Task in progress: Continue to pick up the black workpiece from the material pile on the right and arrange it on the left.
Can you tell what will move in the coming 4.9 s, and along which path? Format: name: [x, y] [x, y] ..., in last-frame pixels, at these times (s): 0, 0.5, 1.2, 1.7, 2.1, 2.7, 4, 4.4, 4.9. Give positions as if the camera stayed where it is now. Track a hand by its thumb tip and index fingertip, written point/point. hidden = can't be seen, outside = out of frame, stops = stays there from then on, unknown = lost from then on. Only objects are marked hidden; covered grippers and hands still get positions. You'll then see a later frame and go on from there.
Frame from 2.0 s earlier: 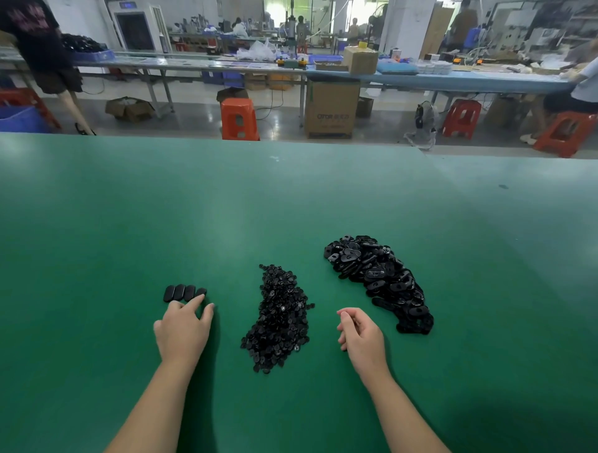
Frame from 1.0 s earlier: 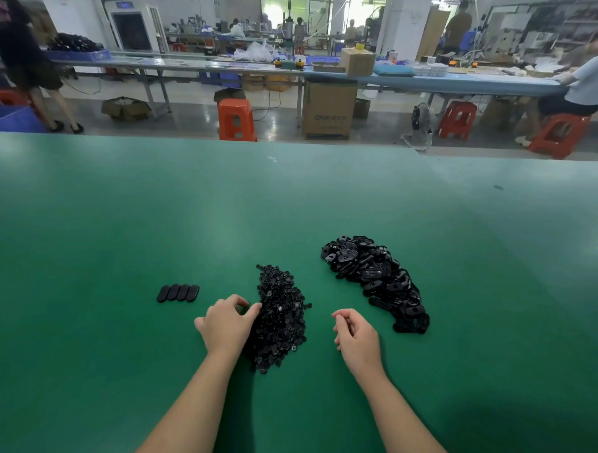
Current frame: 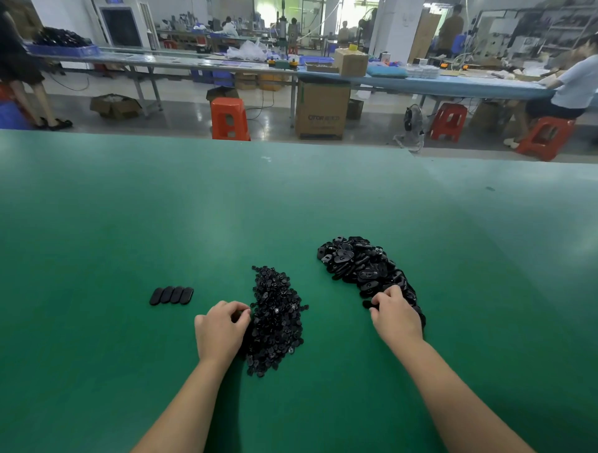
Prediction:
black oval plastic workpiece: [375, 303] [348, 298] [318, 319] [318, 318] [319, 317] [320, 317] [324, 312] [328, 314] [332, 314]
small black plastic insert: [249, 311] [245, 308] [247, 306] [256, 305] [312, 314] hidden hidden hidden hidden
left hand: [245, 308]/[249, 314] [241, 307]/[245, 310] [242, 304]/[247, 307] [256, 310]/[259, 304] [312, 318]/[314, 315] [315, 315]/[317, 316] [320, 313]/[316, 313] [317, 315]/[319, 316] [324, 313]/[326, 316]
right hand: [373, 306]/[377, 301] [349, 302]/[350, 291] [327, 316]/[320, 313] [330, 319]/[320, 314] [327, 319]/[320, 314] [324, 319]/[318, 314] [328, 317]/[322, 313] [330, 319]/[325, 317] [332, 317]/[327, 316]

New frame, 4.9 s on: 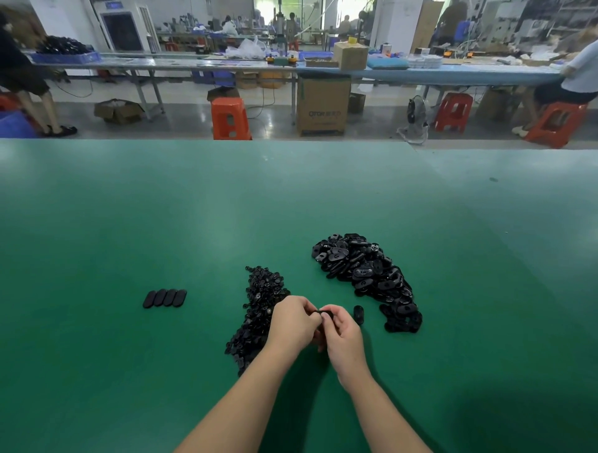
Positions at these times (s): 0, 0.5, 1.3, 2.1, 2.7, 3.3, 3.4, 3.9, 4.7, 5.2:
black oval plastic workpiece: [323, 314] [324, 313] [193, 309] [186, 300] stops
black oval plastic workpiece: [359, 315] [359, 315] [359, 315] [359, 315] [356, 316] [318, 308] [312, 310] stops
small black plastic insert: hidden hidden hidden hidden hidden [231, 307] [231, 307] [229, 308] [231, 310] [288, 296]
left hand: [314, 313]/[316, 317] [314, 310]/[317, 308] [196, 311]/[183, 316] [220, 308]/[228, 303] [233, 312]/[233, 314] [226, 305]/[226, 313] [225, 305]/[225, 313] [220, 307]/[223, 315] [226, 309]/[228, 311] [283, 299]/[287, 296]
right hand: [323, 317]/[318, 316] [322, 316]/[320, 315] [318, 315]/[312, 311] [314, 316]/[308, 318] [344, 315]/[355, 308] [322, 310]/[317, 304] [320, 310]/[314, 308] [314, 313]/[310, 307] stops

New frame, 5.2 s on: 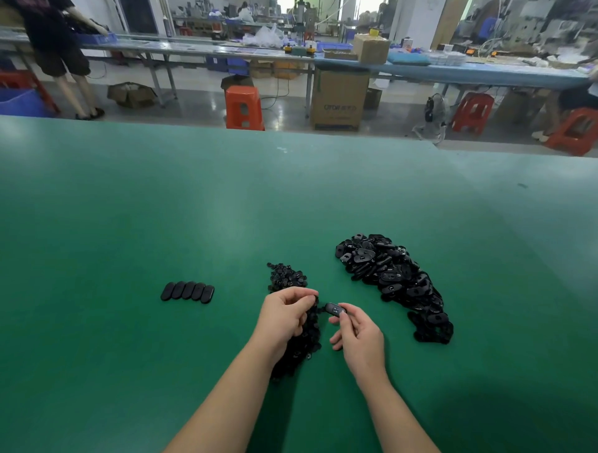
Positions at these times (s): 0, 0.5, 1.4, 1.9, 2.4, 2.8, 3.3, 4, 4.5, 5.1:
black oval plastic workpiece: [335, 310] [334, 311] [342, 313] [347, 312] [348, 313] [349, 313] [326, 300] [220, 295] stops
left hand: [312, 300]/[317, 298] [318, 302]/[320, 304] [340, 312]/[335, 311] [340, 312]/[339, 315] [338, 312]/[340, 315] [337, 308]/[344, 311] [321, 301]/[321, 294] [222, 301]/[219, 292] [261, 299]/[269, 289] [257, 300]/[255, 304]

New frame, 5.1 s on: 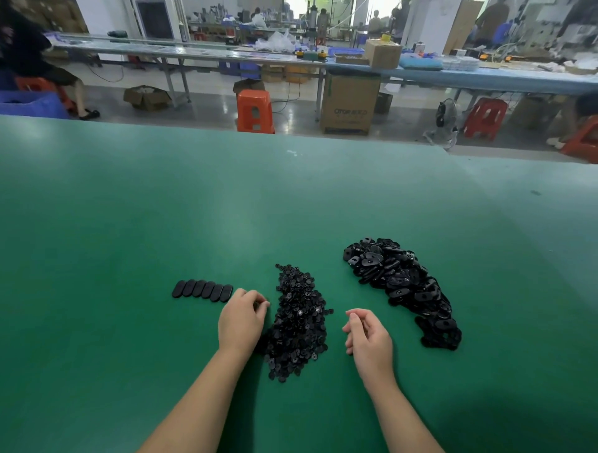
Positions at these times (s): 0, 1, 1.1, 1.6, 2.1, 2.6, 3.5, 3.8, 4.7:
black oval plastic workpiece: hidden hidden [388, 302] [366, 295] [346, 311] [341, 311] [352, 314] [349, 311] [346, 309]
small black plastic insert: [267, 303] [267, 301] [267, 301] [266, 299] [266, 301] [266, 299] [261, 298] [260, 295] [339, 306]
left hand: [265, 300]/[264, 304] [264, 302]/[264, 306] [264, 302]/[264, 306] [263, 302]/[264, 305] [261, 307]/[266, 299] [260, 303]/[266, 299] [259, 302]/[261, 293] [260, 299]/[262, 295] [335, 308]/[339, 309]
right hand: [353, 317]/[345, 318] [386, 301]/[388, 285] [384, 302]/[385, 292] [366, 298]/[360, 293] [346, 314]/[348, 301] [341, 313]/[339, 314] [348, 315]/[345, 312] [348, 314]/[347, 313] [348, 315]/[340, 304]

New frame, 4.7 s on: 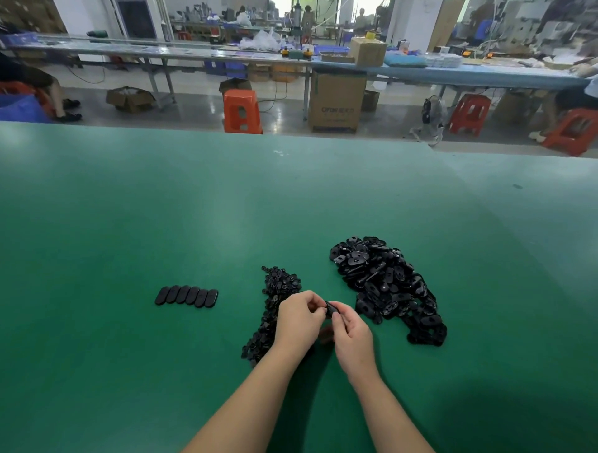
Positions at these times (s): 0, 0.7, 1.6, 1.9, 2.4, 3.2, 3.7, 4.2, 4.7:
black oval plastic workpiece: [332, 309] [330, 309] [336, 312] [337, 312] [258, 293] [219, 294] stops
left hand: [320, 309]/[325, 310] [328, 307]/[323, 304] [331, 311]/[328, 313] [327, 312]/[329, 311] [258, 296]/[253, 294] [218, 301]/[221, 295] [254, 297]/[263, 287] [248, 306]/[248, 298] [249, 308]/[249, 310]
right hand: [334, 316]/[326, 305] [337, 316]/[327, 308] [336, 314]/[330, 312] [337, 313]/[332, 314] [338, 311]/[331, 307] [337, 314]/[329, 309] [335, 314]/[327, 310] [333, 316]/[324, 313] [364, 310]/[372, 296]

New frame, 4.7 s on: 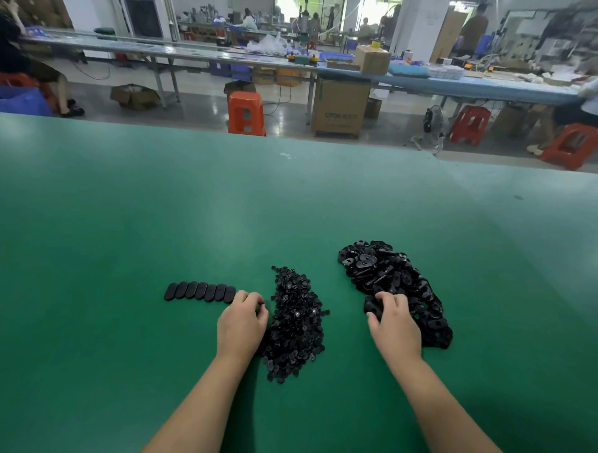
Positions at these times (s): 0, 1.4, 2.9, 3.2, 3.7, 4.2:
black oval plastic workpiece: [375, 306] [341, 313] [342, 312] [341, 311] [343, 313] [347, 313]
small black plastic insert: [263, 304] [261, 300] [333, 308] hidden hidden hidden
left hand: [261, 306]/[260, 308] [254, 303]/[259, 296] [329, 310]/[332, 311] [331, 311]/[334, 311] [335, 308]/[336, 309] [338, 311]/[338, 313]
right hand: [373, 312]/[380, 298] [337, 318]/[337, 318] [347, 317]/[339, 307] [344, 318]/[335, 308] [346, 318]/[336, 310] [348, 316]/[340, 314]

